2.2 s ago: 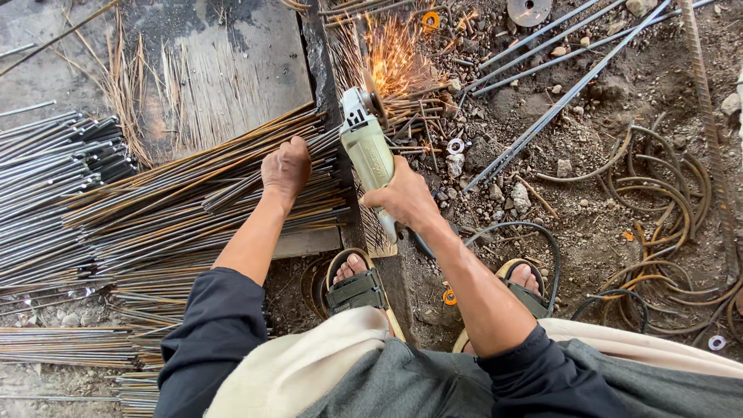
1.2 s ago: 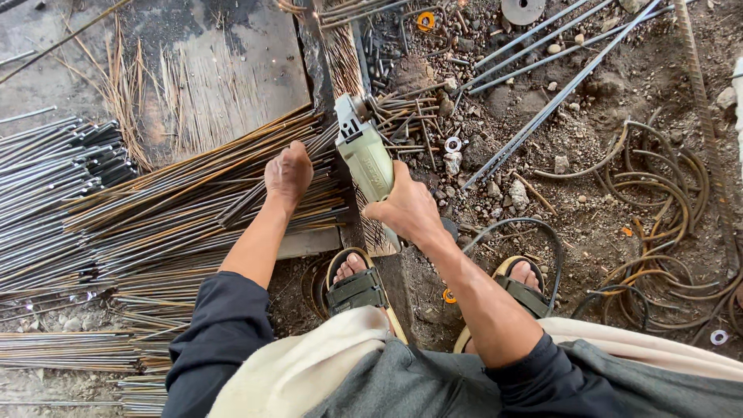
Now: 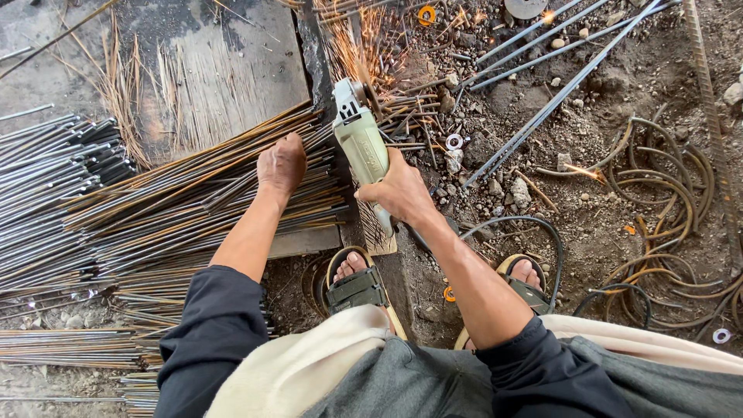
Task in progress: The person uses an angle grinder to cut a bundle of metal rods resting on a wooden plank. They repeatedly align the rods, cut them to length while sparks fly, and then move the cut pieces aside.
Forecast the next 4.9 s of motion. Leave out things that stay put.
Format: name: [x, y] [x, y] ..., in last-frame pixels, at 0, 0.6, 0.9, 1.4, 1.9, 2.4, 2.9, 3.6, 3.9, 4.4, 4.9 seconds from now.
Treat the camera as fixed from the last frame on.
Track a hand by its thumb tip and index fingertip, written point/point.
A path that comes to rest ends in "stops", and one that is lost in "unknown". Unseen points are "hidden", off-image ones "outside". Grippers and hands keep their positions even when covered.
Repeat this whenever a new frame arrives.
angle grinder: [362, 142] [363, 144] [362, 142] [361, 141] [360, 142] [361, 143] [362, 142] [376, 143] [399, 118] [463, 85] [479, 72]
bundle of short dark rods: [276, 166] [276, 166] [276, 164] [276, 164] [277, 166] [276, 167] [276, 165] [283, 167] [311, 162] [374, 157] [364, 138]
left hand: [291, 150]/[293, 151] [290, 149]/[291, 150] [289, 149]/[291, 149] [290, 149]/[291, 150] [289, 150]/[292, 150] [290, 150]/[291, 151] [291, 150]/[292, 150] [301, 159]/[296, 157] [337, 162]/[329, 161] [433, 177]/[411, 166] [412, 151]/[390, 152]
right hand: [361, 196]/[381, 155] [364, 198]/[379, 160] [361, 196]/[379, 156] [361, 195]/[380, 153] [359, 194]/[379, 152] [362, 196]/[381, 153] [362, 194]/[379, 153] [367, 198]/[386, 157] [370, 163]/[396, 137] [420, 108]/[449, 105] [423, 105]/[469, 89]

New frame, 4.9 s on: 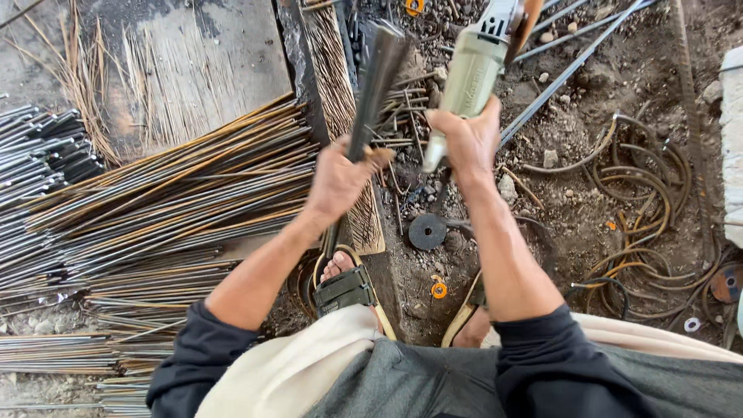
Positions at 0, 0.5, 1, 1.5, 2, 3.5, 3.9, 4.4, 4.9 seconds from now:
angle grinder: [474, 72] [508, 98] [515, 121] [521, 111] [507, 98] [515, 93] [516, 97] [512, 102] [504, 97]
bundle of short dark rods: [359, 145] [155, 272] [157, 353] [125, 333] stops
single thin metal rod: hidden hidden hidden [111, 280] [169, 335] hidden hidden hidden hidden
few long rusty rods: hidden hidden hidden hidden hidden outside [499, 9] [424, 69] [378, 84]
left hand: [406, 154]/[382, 155] [152, 248]/[167, 248] [148, 341]/[155, 348] [126, 286]/[131, 291] [164, 327]/[171, 335] [409, 44]/[412, 39] [300, 97]/[309, 100] [248, 151]/[244, 151] [248, 176]/[232, 167]
right hand: [416, 106]/[462, 89] [488, 125]/[535, 111] [490, 125]/[525, 129] [494, 145]/[543, 122] [485, 139]/[533, 105] [480, 127]/[527, 109] [478, 132]/[522, 120] [480, 137]/[521, 126] [473, 135]/[517, 121]

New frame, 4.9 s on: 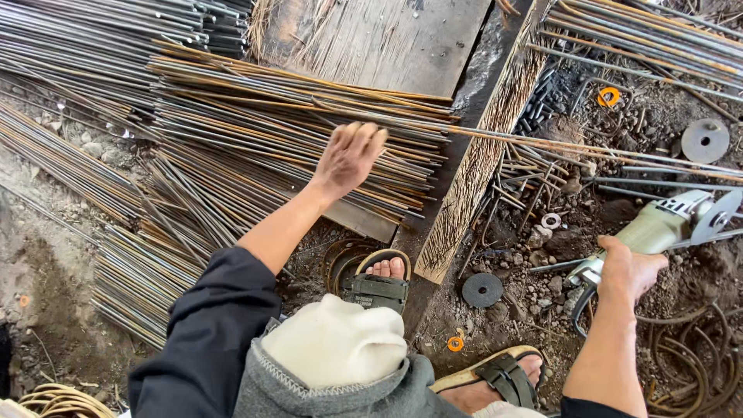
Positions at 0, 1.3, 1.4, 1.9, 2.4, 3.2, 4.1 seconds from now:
few long rusty rods: [546, 144] [533, 140] [549, 143] [549, 143] [567, 140] [572, 146] [699, 168]
left hand: [386, 149]/[383, 135] [414, 117]/[404, 132] [348, 109]/[346, 121] [285, 134]/[293, 128] [494, 121]/[502, 114] [504, 135]/[511, 125] [500, 140]/[466, 136]

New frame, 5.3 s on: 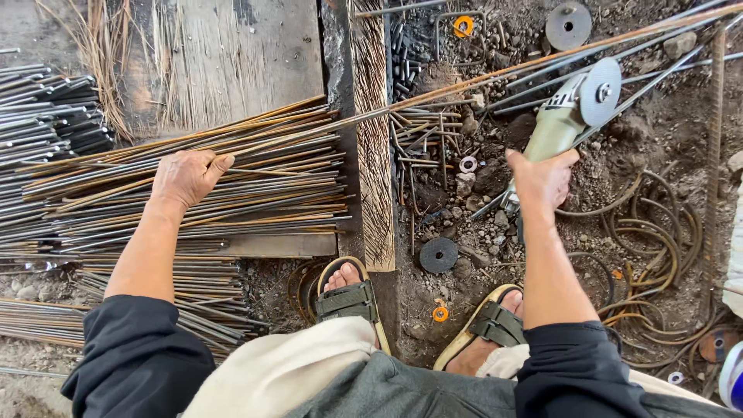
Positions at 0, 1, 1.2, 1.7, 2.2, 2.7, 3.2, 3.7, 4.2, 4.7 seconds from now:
angle grinder: [554, 134] [530, 99] [510, 99] [456, 121] [402, 133] [375, 136] [375, 139] [375, 143] [373, 136] [377, 148]
single thin metal rod: hidden [193, 169] [193, 169] [193, 169] [193, 169] [217, 162] stops
few long rusty rods: [464, 86] [458, 84] [458, 84] [458, 84] [458, 84] [504, 72] [498, 74] [496, 74] [503, 74] [507, 73]
left hand: [230, 157]/[208, 173] [385, 217]/[389, 209] [435, 215]/[439, 205] [412, 202]/[421, 211] [307, 138]/[295, 129] [303, 134]/[279, 136] stops
right hand: [510, 159]/[565, 152] [480, 131]/[520, 106] [444, 136]/[501, 105] [406, 160]/[456, 128] [377, 189]/[414, 139] [359, 194]/[391, 144] [360, 194]/[390, 147] [360, 197]/[390, 149] [354, 188]/[383, 141] [362, 202]/[391, 155]

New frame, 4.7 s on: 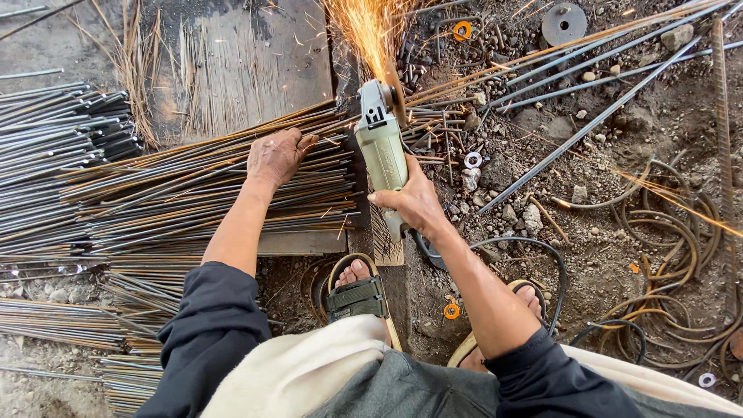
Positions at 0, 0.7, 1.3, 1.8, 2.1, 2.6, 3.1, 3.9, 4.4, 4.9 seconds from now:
few long rusty rods: [499, 71] [507, 72] [521, 68] [525, 63] [533, 57] [534, 53] [539, 52] [544, 51] [543, 49] [538, 37]

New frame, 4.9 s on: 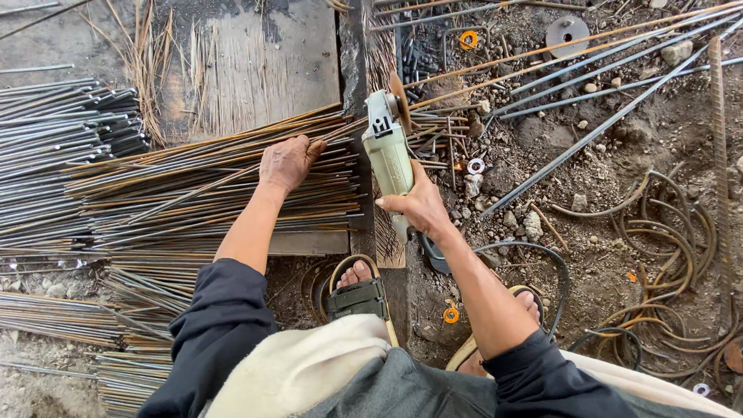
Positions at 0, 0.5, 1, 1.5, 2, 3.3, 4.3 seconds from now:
angle grinder: [388, 157] [431, 136] [457, 124] [494, 116] [529, 133] [567, 134] [558, 145]
single thin metal rod: [238, 174] [210, 168] [219, 163] [221, 183] stops
few long rusty rods: [563, 52] [563, 52] [563, 52] [563, 52] [563, 52] outside [483, 82]
left hand: [323, 142]/[304, 152] [282, 161]/[258, 162] [276, 150]/[251, 148] [447, 226]/[432, 207] [463, 195]/[451, 190] [463, 28]/[469, 15] [289, 149]/[280, 155]
right hand: [374, 202]/[398, 161] [406, 183]/[435, 142] [427, 169]/[453, 141] [455, 147]/[483, 132] [492, 164]/[536, 146] [522, 161]/[589, 153] [519, 181]/[578, 167]

